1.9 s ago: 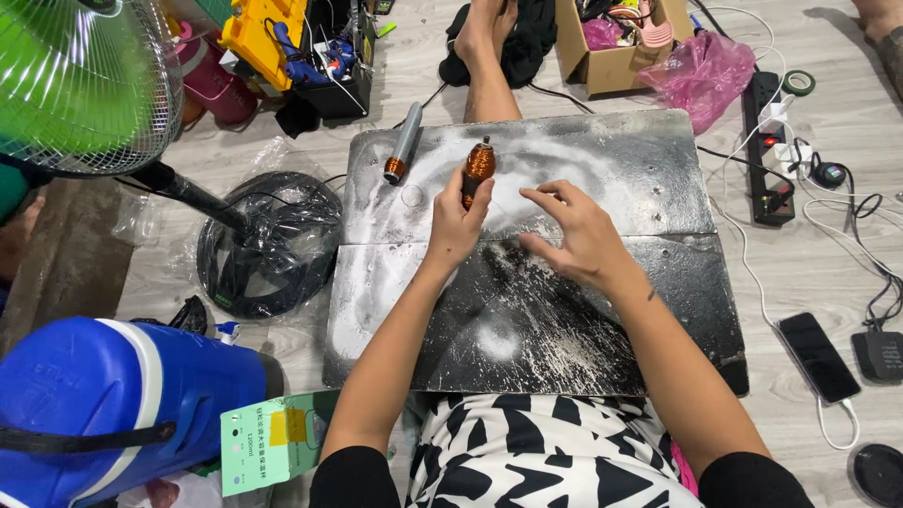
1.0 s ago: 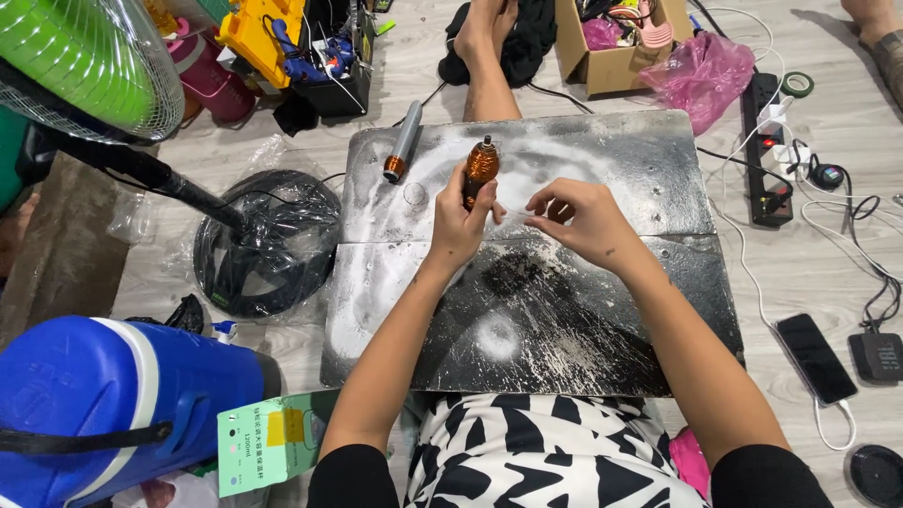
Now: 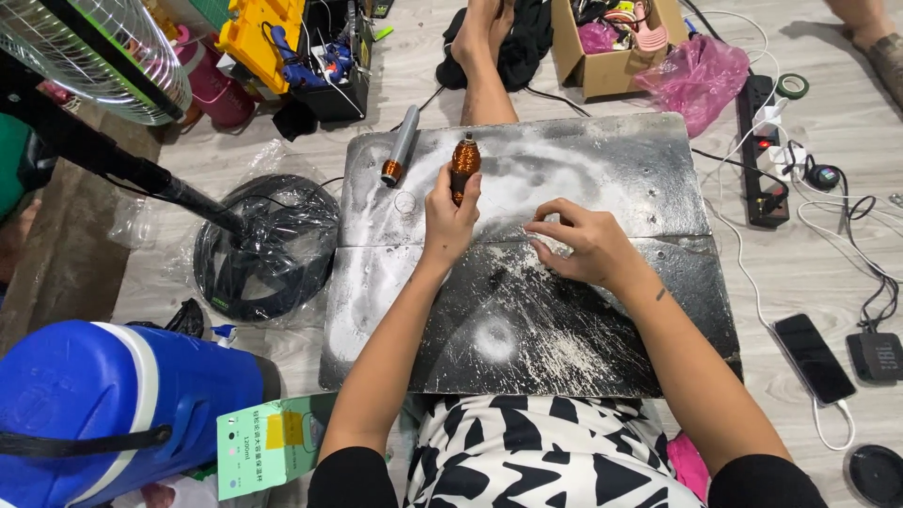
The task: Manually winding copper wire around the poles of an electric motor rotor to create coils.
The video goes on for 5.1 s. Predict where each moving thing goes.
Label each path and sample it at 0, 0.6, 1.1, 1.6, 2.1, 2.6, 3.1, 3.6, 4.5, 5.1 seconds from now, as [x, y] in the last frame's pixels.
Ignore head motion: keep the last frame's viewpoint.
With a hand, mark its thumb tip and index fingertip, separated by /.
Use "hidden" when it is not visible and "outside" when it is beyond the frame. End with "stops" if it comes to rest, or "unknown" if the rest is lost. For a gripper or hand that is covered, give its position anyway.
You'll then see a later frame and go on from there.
right hand: [534, 235]/[530, 232] [533, 216]/[531, 220] [535, 215]/[530, 217] [540, 212]/[533, 214] [536, 221]/[529, 217] [533, 226]/[534, 210] [533, 220]/[536, 200] [526, 227]/[528, 213] [536, 221]/[542, 214] [550, 225]/[527, 226]

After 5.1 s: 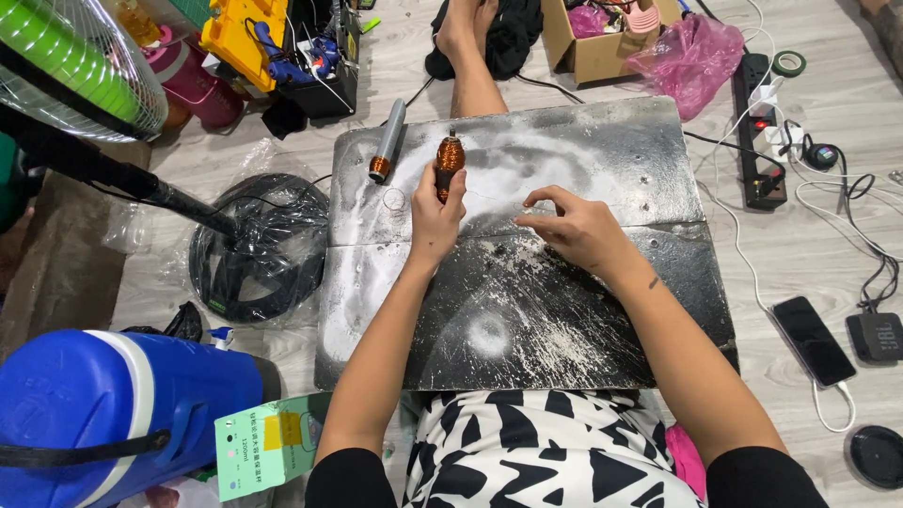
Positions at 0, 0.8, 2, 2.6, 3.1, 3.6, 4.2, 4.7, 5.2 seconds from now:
copper-wound motor rotor: [447, 167] [452, 168] [460, 172] [446, 166] [453, 169] [477, 180] [480, 179] [482, 176] [491, 186]
thin copper wire strand: [509, 220] [504, 228] [532, 208] [502, 228] [502, 220] [500, 221] hidden hidden hidden
left hand: [461, 171]/[459, 160] [461, 170]/[468, 173] [468, 177]/[472, 187] [456, 165]/[462, 179] [456, 167]/[470, 170] [489, 185]/[491, 181] [500, 186]/[490, 166] [501, 187]/[484, 163] [501, 191]/[493, 173]
right hand: [538, 217]/[515, 219] [519, 234]/[518, 225] [550, 196]/[541, 203] [520, 230]/[514, 226] [520, 222]/[516, 222] [511, 228]/[510, 210] [505, 213]/[502, 218] [508, 217]/[502, 224] [506, 216]/[495, 214]

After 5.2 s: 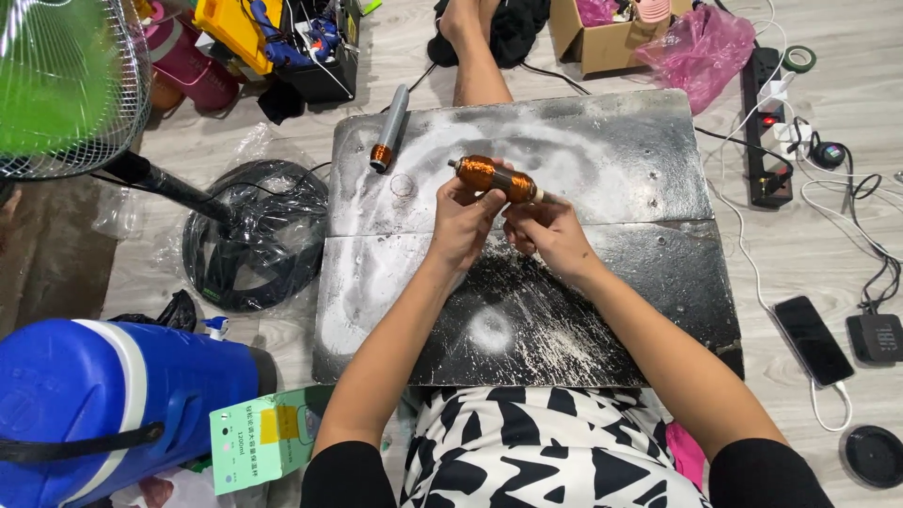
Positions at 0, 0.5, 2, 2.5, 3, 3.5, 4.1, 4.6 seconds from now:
copper-wound motor rotor: [498, 179] [501, 191] [487, 175] [477, 174] [468, 175] [480, 177] [476, 169] [488, 173]
thin copper wire strand: hidden hidden [521, 204] [525, 201] [537, 191] [546, 185] [547, 177] [526, 198]
left hand: [509, 185]/[502, 166] [504, 194]/[517, 185] [491, 203]/[501, 179] [486, 200]/[490, 175] [472, 194]/[483, 170] [485, 200]/[492, 174] [469, 181]/[481, 168] [492, 190]/[495, 171]
right hand: [513, 210]/[502, 209] [518, 218]/[514, 218] [533, 201]/[532, 203] [538, 196]/[539, 200] [555, 183]/[555, 189] [565, 180]/[565, 186] [577, 173]/[576, 179] [550, 201]/[541, 184]

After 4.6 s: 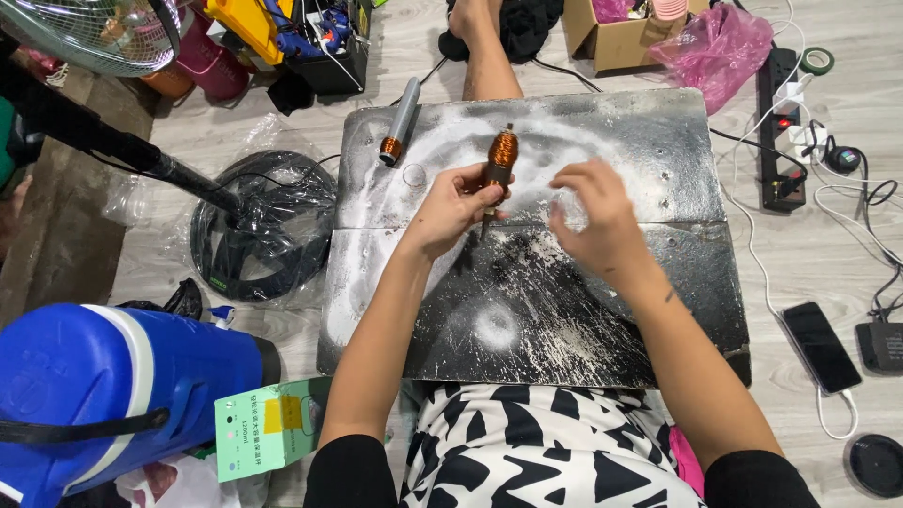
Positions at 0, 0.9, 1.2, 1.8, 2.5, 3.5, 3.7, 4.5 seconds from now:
copper-wound motor rotor: [498, 169] [524, 187] [517, 182] [513, 182] [512, 184] [513, 195] stops
thin copper wire strand: [536, 195] [539, 208] [537, 208] [543, 211] [544, 216] [539, 229] stops
left hand: [502, 187]/[505, 167] [525, 202]/[537, 194] [525, 196]/[535, 185] [524, 210]/[529, 186] [529, 219]/[531, 199] [531, 239]/[527, 218] stops
right hand: [560, 198]/[552, 181] [545, 212]/[546, 203] [544, 215]/[543, 208] [552, 212]/[551, 210] [551, 217]/[555, 216] [544, 240]/[550, 235] stops

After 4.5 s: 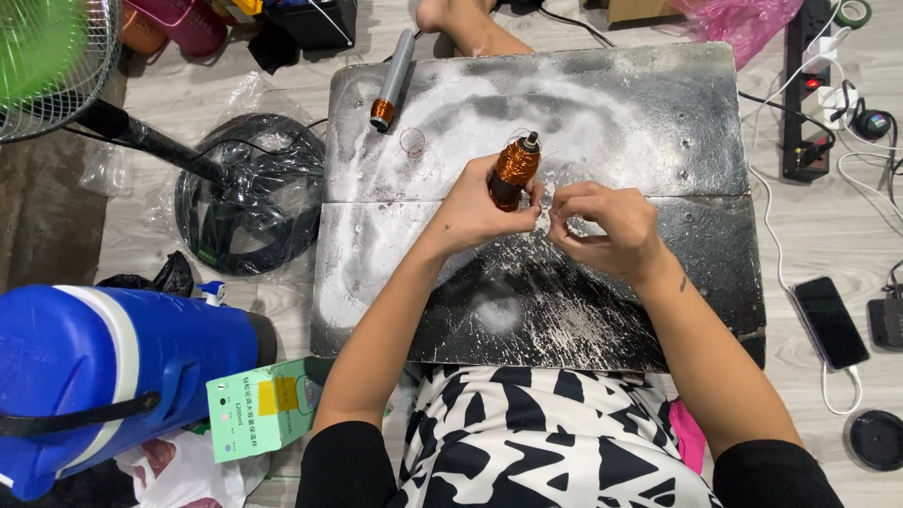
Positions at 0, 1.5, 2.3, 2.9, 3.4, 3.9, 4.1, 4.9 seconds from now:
copper-wound motor rotor: [514, 172] [509, 169] [495, 161] stops
thin copper wire strand: [546, 212] [541, 196] [538, 196] [533, 196] stops
left hand: [534, 215]/[531, 196] [531, 211]/[527, 193] [519, 204]/[513, 183] [526, 204]/[515, 185] stops
right hand: [553, 212]/[560, 213] [551, 187]/[575, 201] [552, 194]/[565, 206] [541, 193]/[543, 186] [541, 195]/[554, 201] [536, 198]/[546, 204] [535, 204]/[538, 205] [533, 205]/[554, 214]

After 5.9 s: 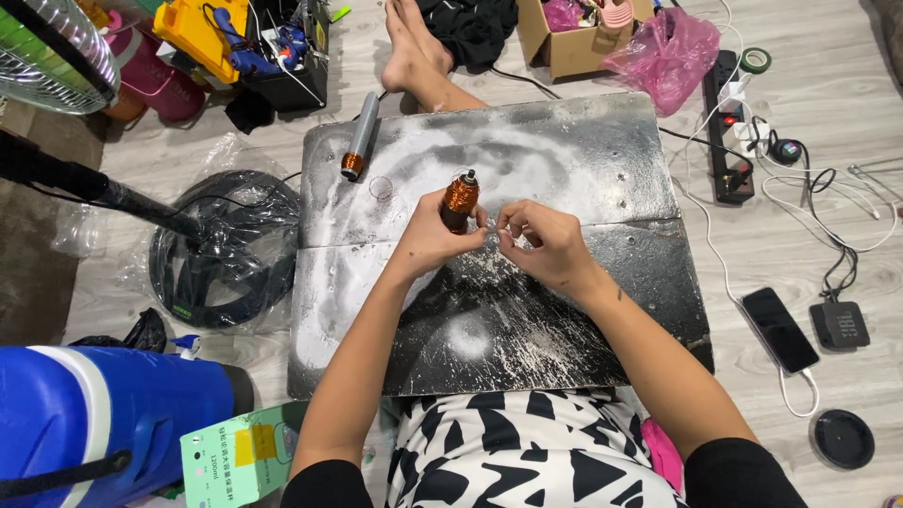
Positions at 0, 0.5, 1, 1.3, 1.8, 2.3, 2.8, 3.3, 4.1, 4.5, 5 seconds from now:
copper-wound motor rotor: [459, 202] [459, 200] [461, 201] [462, 199] [457, 195] [454, 197] [454, 192] [461, 196] [472, 198] stops
left hand: [488, 235]/[473, 220] [485, 234]/[474, 221] [485, 236]/[477, 223] [488, 235]/[478, 223] [480, 232]/[474, 216] [489, 231]/[473, 216] [460, 226]/[470, 213] [465, 227]/[478, 209] [482, 225]/[488, 209] [487, 229]/[491, 212] [485, 230]/[489, 218]
right hand: [500, 224]/[514, 234] [496, 226]/[510, 237] [491, 229]/[486, 229] [498, 228]/[498, 223] [501, 229]/[500, 225] [501, 229]/[499, 225] [506, 228]/[501, 217] [511, 230]/[497, 214] [499, 225]/[489, 205] [497, 239]/[485, 210] [496, 240]/[481, 212]

